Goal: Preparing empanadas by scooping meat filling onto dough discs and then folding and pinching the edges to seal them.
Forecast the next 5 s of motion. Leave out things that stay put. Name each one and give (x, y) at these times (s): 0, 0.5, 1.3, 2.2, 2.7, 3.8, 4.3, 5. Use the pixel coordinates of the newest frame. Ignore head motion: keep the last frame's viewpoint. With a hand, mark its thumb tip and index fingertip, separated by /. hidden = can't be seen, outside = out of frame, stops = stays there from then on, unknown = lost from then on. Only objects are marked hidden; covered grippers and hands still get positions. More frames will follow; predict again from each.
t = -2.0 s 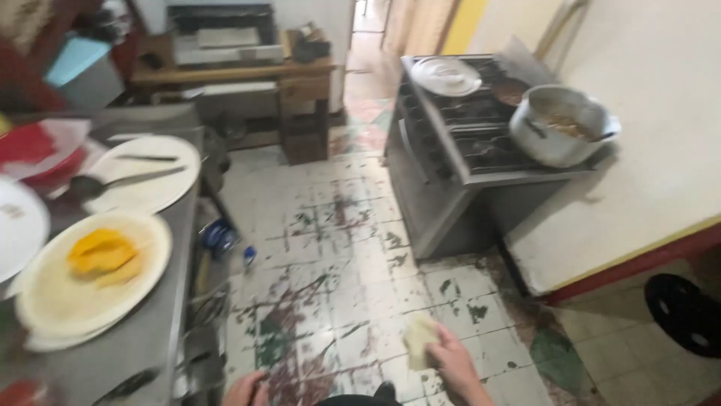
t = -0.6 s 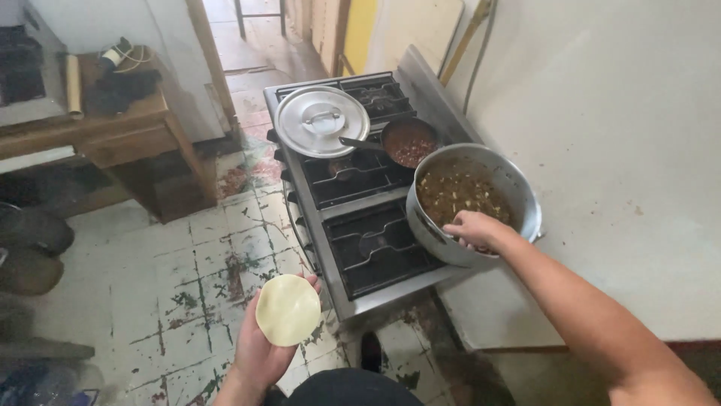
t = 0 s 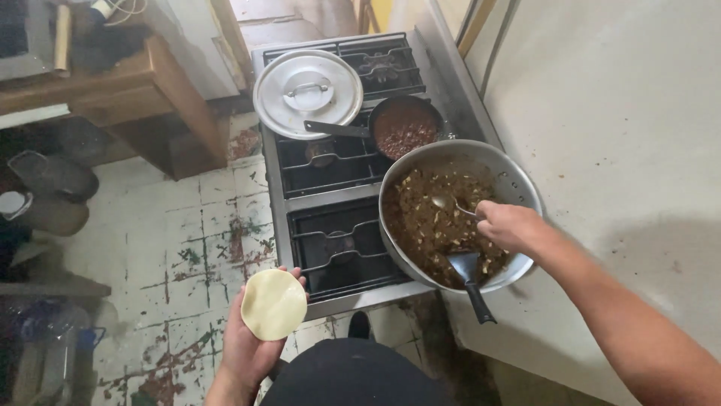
dough disc / filled empanada: (274, 303) (300, 290) (345, 228) (432, 179) (423, 184) (354, 235) (263, 327) outside
metal spoon: (460, 208) (450, 260) (441, 213) (445, 203) (451, 197) (439, 262) hidden hidden
left hand: (246, 281)/(281, 267) (275, 270)/(307, 258) (319, 206)/(353, 196) (404, 160)/(429, 155) (397, 159)/(425, 158) (324, 210)/(361, 200) (218, 308)/(267, 284) outside
right hand: (485, 223)/(484, 226) (435, 234)/(427, 227) (463, 227)/(449, 214) (453, 247)/(451, 212) (467, 241)/(460, 209) (442, 258)/(433, 235) (297, 294)/(297, 311) outside

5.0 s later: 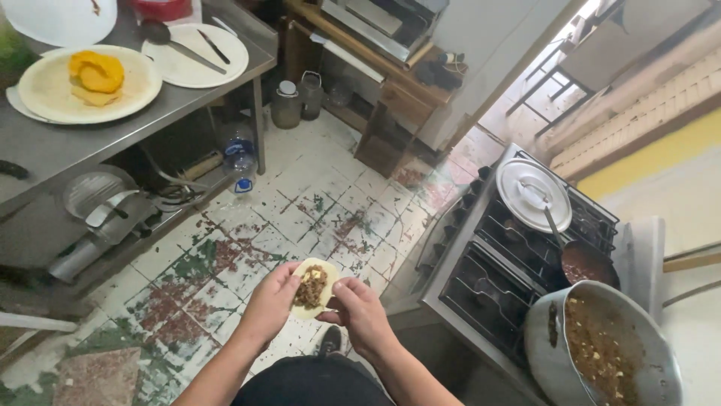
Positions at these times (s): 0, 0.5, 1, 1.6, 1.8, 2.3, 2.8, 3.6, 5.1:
dough disc / filled empanada: (312, 288) (185, 246) outside outside outside outside outside outside outside
left hand: (296, 275)/(309, 269) (165, 238)/(182, 224) outside outside outside outside outside outside outside
right hand: (334, 283)/(333, 293) (184, 245)/(206, 244) (5, 229)/(18, 233) outside outside outside outside outside outside

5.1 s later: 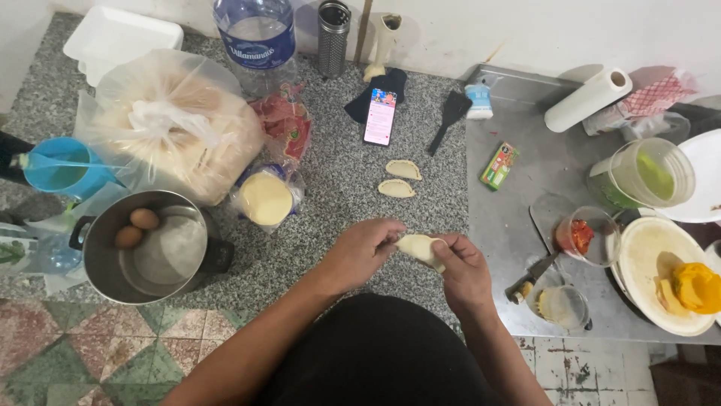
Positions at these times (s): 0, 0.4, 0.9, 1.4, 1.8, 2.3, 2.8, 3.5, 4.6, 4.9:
dough disc / filled empanada: (419, 249) (421, 253) (410, 266) (409, 264) (405, 263) (403, 263) (405, 261) (406, 255) (399, 253) (395, 265)
left hand: (396, 246)/(405, 228) (402, 244)/(405, 235) (409, 263)/(408, 259) (408, 261)/(412, 253) (403, 258)/(405, 254) (399, 254)/(401, 253) (400, 251)/(397, 250) (404, 249)/(403, 246) (408, 249)/(404, 241) (405, 255)/(399, 255)
right hand: (434, 240)/(432, 244) (435, 246)/(431, 249) (417, 258)/(412, 261) (419, 262)/(417, 261) (415, 264)/(417, 263) (416, 264)/(418, 262) (415, 268)/(419, 252) (410, 255)/(407, 248) (411, 246)/(411, 244) (404, 241)/(398, 233)

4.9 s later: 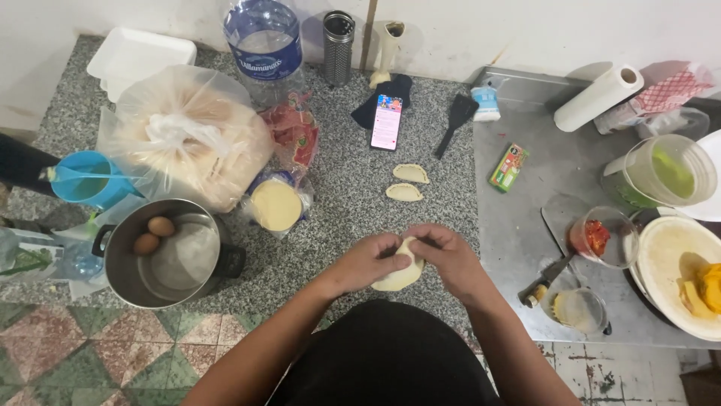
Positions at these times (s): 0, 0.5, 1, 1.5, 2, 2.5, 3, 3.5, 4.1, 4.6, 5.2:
dough disc / filled empanada: (401, 267) (399, 270) (399, 263) (396, 259) (394, 258) (398, 259) (396, 247) (394, 244) (393, 242) (388, 239) (387, 231)
left hand: (411, 257)/(406, 257) (413, 252)/(408, 260) (406, 241)/(406, 250) (400, 237)/(402, 239) (397, 236)/(398, 239) (414, 262)/(398, 238) (414, 274)/(392, 234) (410, 272)/(389, 229) (409, 269)/(382, 226) (407, 265)/(380, 224) (404, 256)/(375, 217)
right hand: (410, 243)/(404, 235) (410, 250)/(412, 242) (409, 251)/(416, 243) (406, 247)/(414, 238) (407, 251)/(414, 236) (408, 252)/(412, 242) (407, 253)/(412, 245) (406, 252)/(413, 245) (407, 250)/(415, 245) (401, 252)/(408, 247) (401, 245)/(410, 240)

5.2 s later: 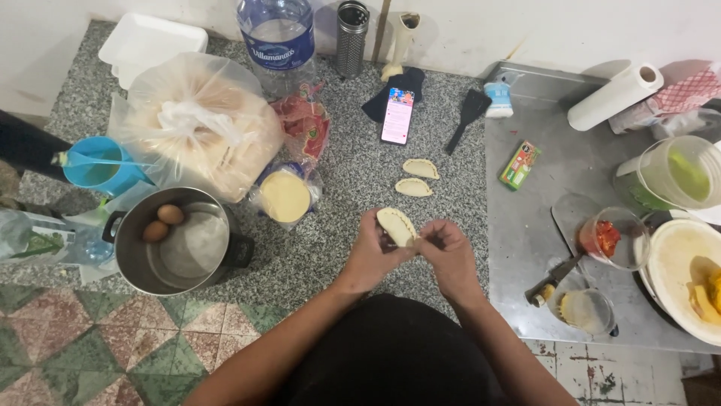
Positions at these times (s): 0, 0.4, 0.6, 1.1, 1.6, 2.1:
dough disc / filled empanada: (397, 227) (395, 223) (391, 220) (387, 217) (395, 227) (398, 242)
left hand: (414, 251)/(385, 212) (413, 248)/(381, 210) (410, 242)/(375, 208) (403, 240)/(374, 206) (396, 233)/(390, 218) (402, 254)/(392, 231)
right hand: (411, 240)/(419, 236) (410, 241)/(416, 238) (408, 239)/(415, 233) (403, 251)/(411, 238) (416, 243)/(425, 234) (397, 255)/(400, 235)

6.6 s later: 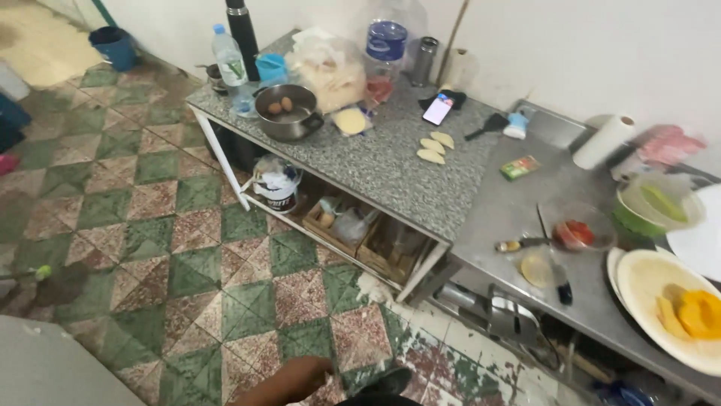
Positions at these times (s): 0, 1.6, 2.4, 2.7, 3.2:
round dough disc: hidden (351, 127) (353, 108) (357, 125) (383, 147)
stack of dough discs in plastic wrapper: (350, 121) (350, 121) (355, 124) (352, 92) (352, 92)
left hand: (319, 379)/(334, 376) (361, 140)/(359, 143) (342, 99)/(343, 104) (355, 107)/(358, 110) (381, 126)/(382, 138)

